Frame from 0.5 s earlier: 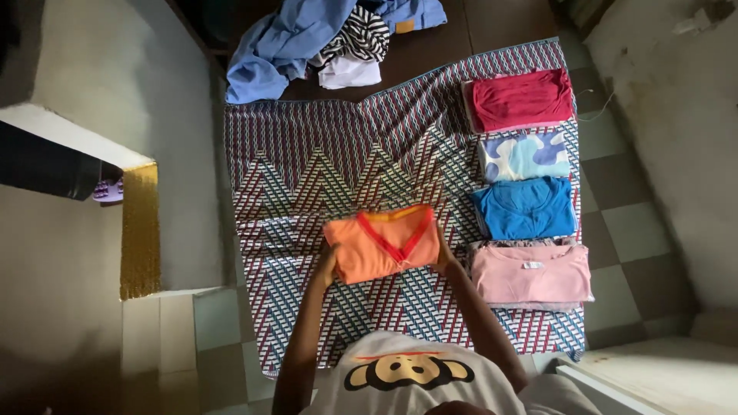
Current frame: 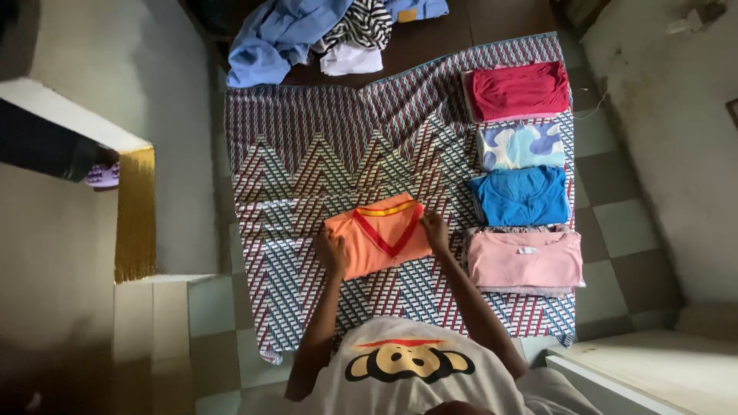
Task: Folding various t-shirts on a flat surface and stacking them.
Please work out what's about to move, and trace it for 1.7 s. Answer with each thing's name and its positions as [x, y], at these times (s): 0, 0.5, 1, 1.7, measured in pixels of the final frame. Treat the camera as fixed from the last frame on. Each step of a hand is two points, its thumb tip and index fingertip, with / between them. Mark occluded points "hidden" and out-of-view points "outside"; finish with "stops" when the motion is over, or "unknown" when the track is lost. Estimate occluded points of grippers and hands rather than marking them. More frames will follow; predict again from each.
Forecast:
left hand: [343, 234]/[325, 223] [331, 234]/[324, 234] [365, 244]/[345, 227] [353, 238]/[331, 235]
right hand: [419, 217]/[424, 212] [403, 203]/[406, 199] [384, 236]/[390, 209] [417, 220]/[424, 216]

